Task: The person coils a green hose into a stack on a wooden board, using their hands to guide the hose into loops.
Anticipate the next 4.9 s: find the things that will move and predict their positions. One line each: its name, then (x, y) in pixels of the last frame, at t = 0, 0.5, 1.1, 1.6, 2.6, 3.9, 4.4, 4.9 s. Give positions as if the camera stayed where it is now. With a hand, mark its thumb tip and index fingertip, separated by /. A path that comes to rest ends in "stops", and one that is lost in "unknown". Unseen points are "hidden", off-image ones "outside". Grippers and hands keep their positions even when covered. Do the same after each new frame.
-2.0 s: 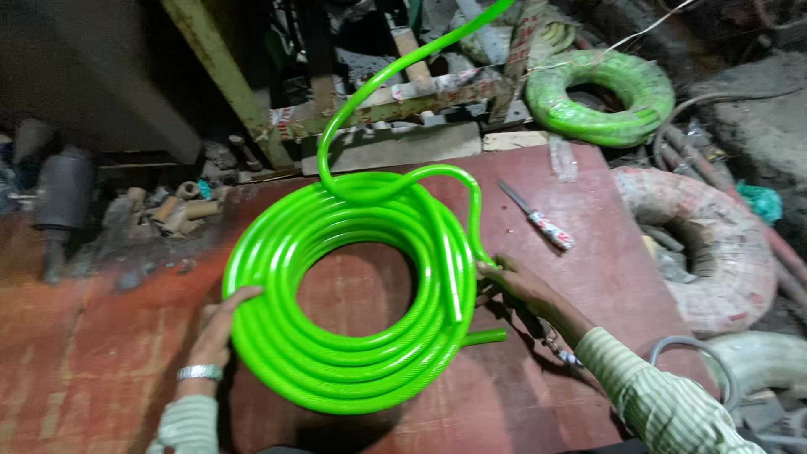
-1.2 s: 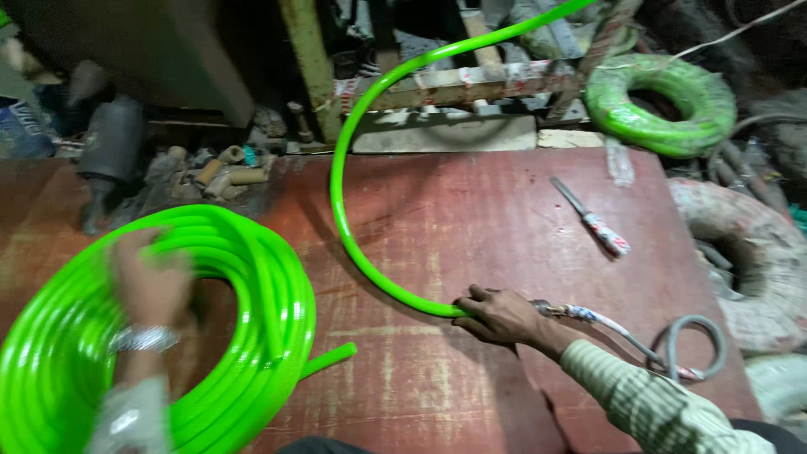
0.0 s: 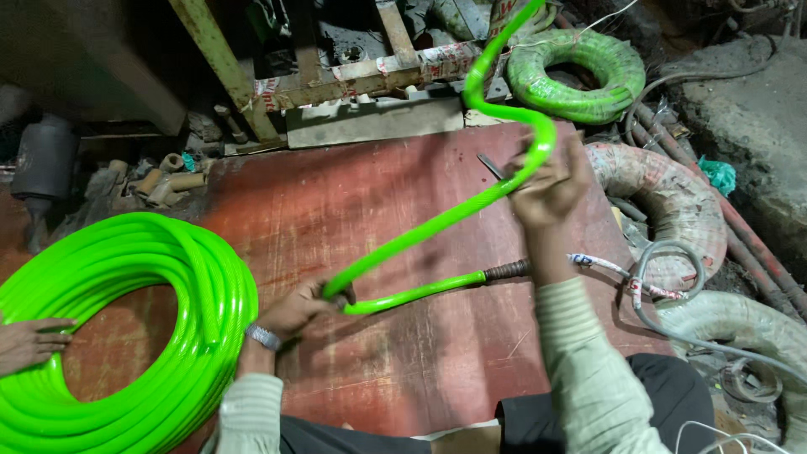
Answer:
long green hose: (435, 227) (414, 180) (388, 242) (379, 247) (388, 246) (394, 248) stops
left hand: (347, 305)/(354, 284) (340, 256)/(325, 235) (344, 267)/(340, 247) (304, 218)/(319, 227) (360, 282)/(322, 270) (362, 272)/(334, 260) (343, 250)/(328, 245) (335, 249)/(324, 239)
right hand: (578, 140)/(533, 132) (544, 222)/(537, 219) (419, 313)/(414, 301) (412, 313)/(404, 289) (451, 300)/(430, 271) (437, 311)/(433, 287) stops

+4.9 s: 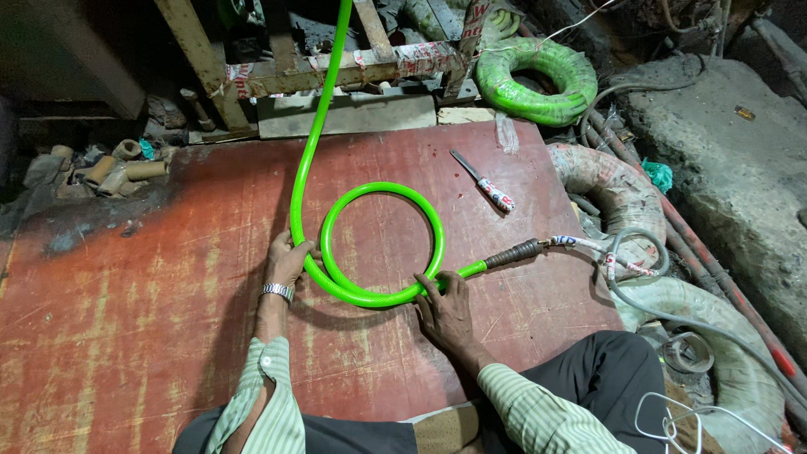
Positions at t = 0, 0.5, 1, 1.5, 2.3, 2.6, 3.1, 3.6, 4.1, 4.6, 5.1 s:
left hand: (315, 241)/(302, 231) (326, 251)/(298, 238) (313, 248)/(296, 243) (303, 245)/(291, 225) (305, 253)/(312, 226) (315, 241)/(310, 239) (311, 246)/(303, 246) (314, 250)/(302, 239) (316, 250)/(310, 233) (330, 253)/(311, 231) (331, 254)/(311, 232)
right hand: (416, 296)/(416, 274) (418, 294)/(417, 273) (415, 294)/(414, 272) (414, 297)/(414, 273) (557, 161)/(531, 152) (688, 69)/(642, 46) (566, 127)/(577, 114) (471, 198)/(465, 188) (495, 218)/(485, 201) (467, 257)/(465, 247) (450, 282)/(449, 260)

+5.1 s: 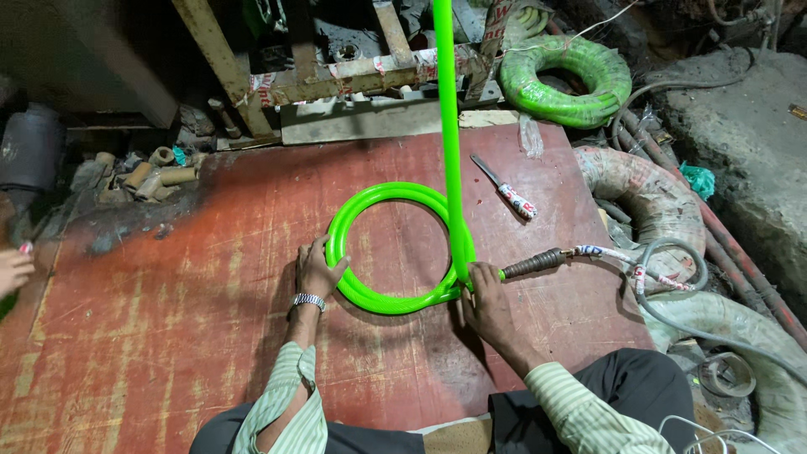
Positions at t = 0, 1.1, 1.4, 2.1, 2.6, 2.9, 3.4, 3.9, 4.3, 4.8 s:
left hand: (348, 259)/(329, 237) (349, 262)/(331, 237) (348, 262)/(330, 238) (341, 220)/(349, 211) (322, 231)/(315, 215) (309, 252)/(312, 242) (307, 239)/(303, 236) (312, 247)/(314, 244) (307, 247)/(306, 244) (318, 258)/(308, 249)
right hand: (464, 290)/(463, 269) (457, 300)/(448, 281) (457, 302)/(447, 282) (458, 303)/(446, 283) (456, 301)/(451, 280) (457, 303)/(457, 275) (456, 303)/(465, 265) (468, 277)/(471, 265) (460, 283)/(465, 270) (456, 290)/(463, 271)

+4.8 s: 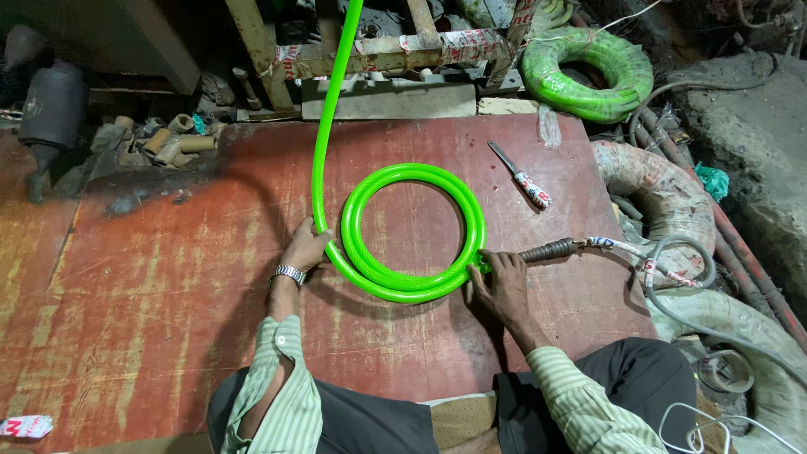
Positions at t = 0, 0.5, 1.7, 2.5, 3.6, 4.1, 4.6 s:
left hand: (336, 230)/(325, 222) (336, 239)/(321, 222) (336, 233)/(338, 205) (332, 235)/(331, 222) (340, 231)/(338, 213) stops
right hand: (471, 269)/(479, 250) (453, 288)/(454, 276) (457, 98)/(445, 108) (502, 44)/(515, 32) (501, 118)/(507, 102) (508, 139)/(513, 124) (508, 160)/(515, 148)

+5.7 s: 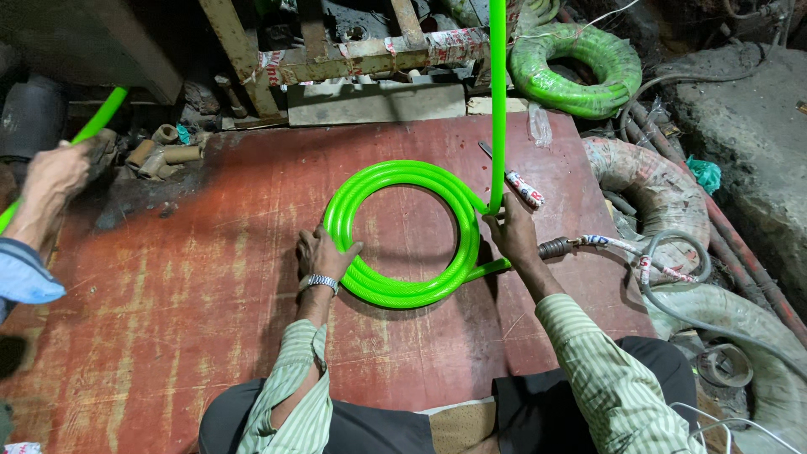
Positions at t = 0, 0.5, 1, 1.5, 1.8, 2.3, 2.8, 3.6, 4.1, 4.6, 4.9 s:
long green hose: (403, 233) (405, 233) (404, 232) (405, 232) (405, 232) (406, 229) (420, 231) (413, 235) (411, 234) stops
left hand: (361, 245)/(322, 233) (354, 245)/(321, 230) (355, 250)/(322, 231) (329, 238)/(325, 222) (326, 239)/(323, 222) (348, 225)/(340, 208) (410, 108)/(398, 97) (363, 196)/(361, 175) (359, 218)/(363, 197) (360, 230)/(359, 208) (352, 235)/(353, 212)
right hand: (484, 216)/(497, 205) (488, 232)/(496, 220) (485, 240)/(491, 228) (482, 247)/(488, 230) (483, 248)/(488, 231) (481, 255)/(480, 230) (481, 259)/(475, 233) (484, 259)/(475, 234) (491, 256)/(479, 232) (483, 242)/(490, 223) (478, 244)/(487, 226)

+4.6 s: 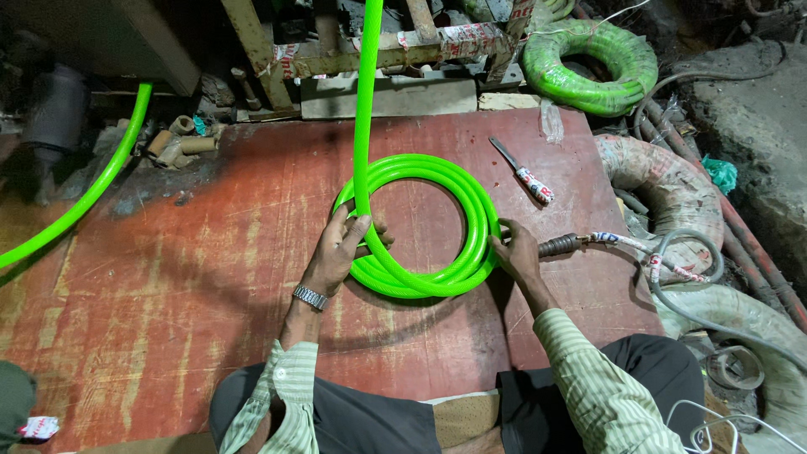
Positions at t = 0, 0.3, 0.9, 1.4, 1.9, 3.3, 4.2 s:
left hand: (368, 218)/(367, 197) (360, 223)/(362, 201) (344, 235)/(342, 209) (347, 238)/(344, 229) (329, 226)/(316, 215) (319, 227)/(308, 221) (327, 223)/(319, 219)
right hand: (490, 236)/(498, 218) (486, 239)/(494, 221) (480, 252)/(495, 232) (476, 261)/(497, 239) (473, 269)/(482, 249) (445, 307)/(440, 297) (402, 285)/(409, 281)

